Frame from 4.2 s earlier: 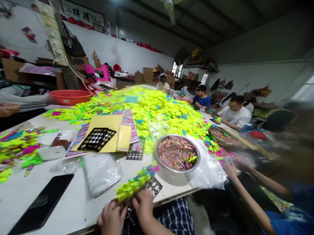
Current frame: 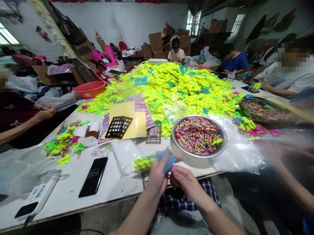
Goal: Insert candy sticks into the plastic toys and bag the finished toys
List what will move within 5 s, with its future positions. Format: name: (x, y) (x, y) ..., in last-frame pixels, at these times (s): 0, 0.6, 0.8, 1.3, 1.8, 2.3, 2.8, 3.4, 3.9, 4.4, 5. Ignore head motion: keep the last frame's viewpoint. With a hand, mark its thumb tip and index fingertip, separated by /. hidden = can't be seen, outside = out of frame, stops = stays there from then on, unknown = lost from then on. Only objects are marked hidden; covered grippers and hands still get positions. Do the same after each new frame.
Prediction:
blue plastic toy: (167, 160) (170, 168) (175, 177) (179, 183) (177, 188) (172, 188) (170, 190) (164, 185) (162, 188) (166, 186) (171, 186)
left hand: (168, 153)/(171, 153) (174, 161)/(176, 161) (178, 170)/(180, 170) (182, 183)/(181, 174) (186, 194)/(186, 181) (181, 196)/(181, 185) (178, 196)/(180, 185) (171, 191)/(170, 180) (170, 196)/(168, 177) (164, 183)/(170, 181) (170, 183)/(177, 180)
right hand: (173, 171)/(166, 178) (178, 182)/(176, 192) (182, 191)/(176, 193) (183, 192)/(180, 198) (186, 196)/(188, 208) (180, 194)/(179, 206) (179, 196)/(180, 208) (174, 194)/(170, 198) (174, 197)/(168, 201) (174, 196)/(169, 178) (179, 197)/(174, 178)

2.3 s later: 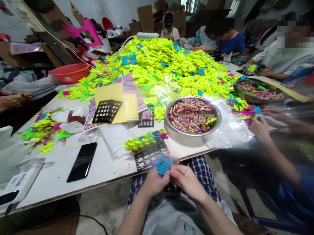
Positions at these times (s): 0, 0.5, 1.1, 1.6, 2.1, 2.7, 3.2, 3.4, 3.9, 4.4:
blue plastic toy: (162, 164) (161, 166) (155, 164) (153, 166) (157, 164) (162, 163) (171, 149) (165, 146) (164, 144) (164, 144)
left hand: (172, 171)/(172, 161) (169, 171)/(171, 162) (162, 168)/(162, 159) (161, 172)/(159, 156) (154, 161)/(161, 159) (160, 160)/(168, 157) (152, 172)/(143, 160) (137, 177)/(132, 166) (139, 174)/(139, 166) (139, 175)/(139, 168)
right hand: (171, 169)/(170, 181) (170, 170)/(171, 182) (164, 170)/(160, 174) (164, 173)/(159, 177) (165, 172)/(160, 155) (170, 172)/(164, 155) (171, 153)/(167, 151) (168, 147)/(163, 145) stops

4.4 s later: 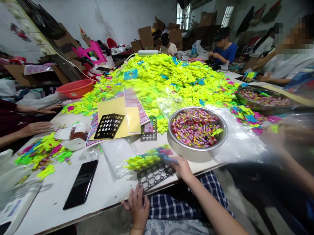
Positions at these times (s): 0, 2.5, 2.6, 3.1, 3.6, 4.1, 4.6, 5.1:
neon yellow plastic toy: (217, 132) (195, 143) (174, 173) (162, 192) (163, 184) (160, 181) (166, 181) (172, 185)
wrapped candy stick: hidden hidden hidden hidden hidden (185, 129) (179, 184) hidden
left hand: (144, 197)/(144, 188) (162, 189)/(166, 175) (162, 178)/(176, 170) (165, 188)/(163, 180) (170, 187)/(158, 175) (167, 185)/(155, 175) (174, 184)/(160, 174) (181, 192)/(172, 174)
right hand: (172, 163)/(167, 160) (206, 143)/(201, 140) (185, 176)/(179, 173) (187, 130)/(189, 132) (180, 129)/(184, 127) (186, 132)/(186, 131) (182, 187)/(179, 182) (187, 193)/(178, 192)

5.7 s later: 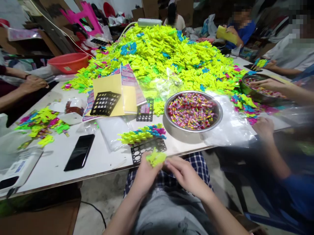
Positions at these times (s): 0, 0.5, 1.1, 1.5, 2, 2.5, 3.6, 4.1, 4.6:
neon yellow plastic toy: (156, 157) (154, 156) (151, 159) (148, 159) (155, 144) (157, 143) (155, 140) hidden hidden
left hand: (162, 161)/(153, 155) (162, 159)/(153, 154) (153, 160)/(154, 158) (149, 161)/(148, 157) (145, 152)/(146, 147) (146, 155)/(150, 152) (147, 154)/(151, 152) (153, 147)/(152, 147) (153, 147)/(154, 147)
right hand: (170, 165)/(164, 171) (166, 163)/(159, 161) (162, 166)/(157, 168) (153, 169)/(153, 165) (155, 147)/(157, 148) (153, 144)/(156, 146) (157, 146)/(156, 147) (161, 143)/(159, 142) (162, 144)/(155, 143)

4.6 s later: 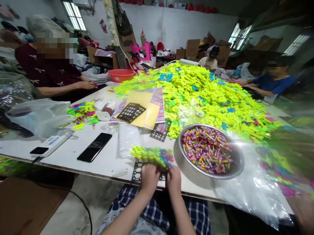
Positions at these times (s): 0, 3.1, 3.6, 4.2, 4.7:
pink plastic toy: hidden hidden (197, 85) (154, 172) (158, 183)
right hand: (168, 170)/(162, 167) (194, 102)/(196, 102) (198, 85)/(200, 89) (161, 207)/(156, 192) (161, 202)/(157, 196)

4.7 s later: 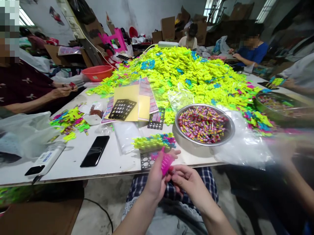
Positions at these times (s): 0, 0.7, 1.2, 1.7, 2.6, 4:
pink plastic toy: (165, 162) (171, 163) (167, 164) (163, 168) (164, 152) (163, 152)
left hand: (164, 152)/(176, 154) (172, 153)/(180, 160) (172, 159)/(177, 164) (162, 171)/(162, 164) (146, 177)/(150, 166) (145, 176)/(150, 170)
right hand: (171, 175)/(167, 173) (176, 176)/(170, 180) (173, 176)/(167, 170) (168, 171)/(162, 181) (161, 154)/(161, 154) (164, 155)/(161, 153)

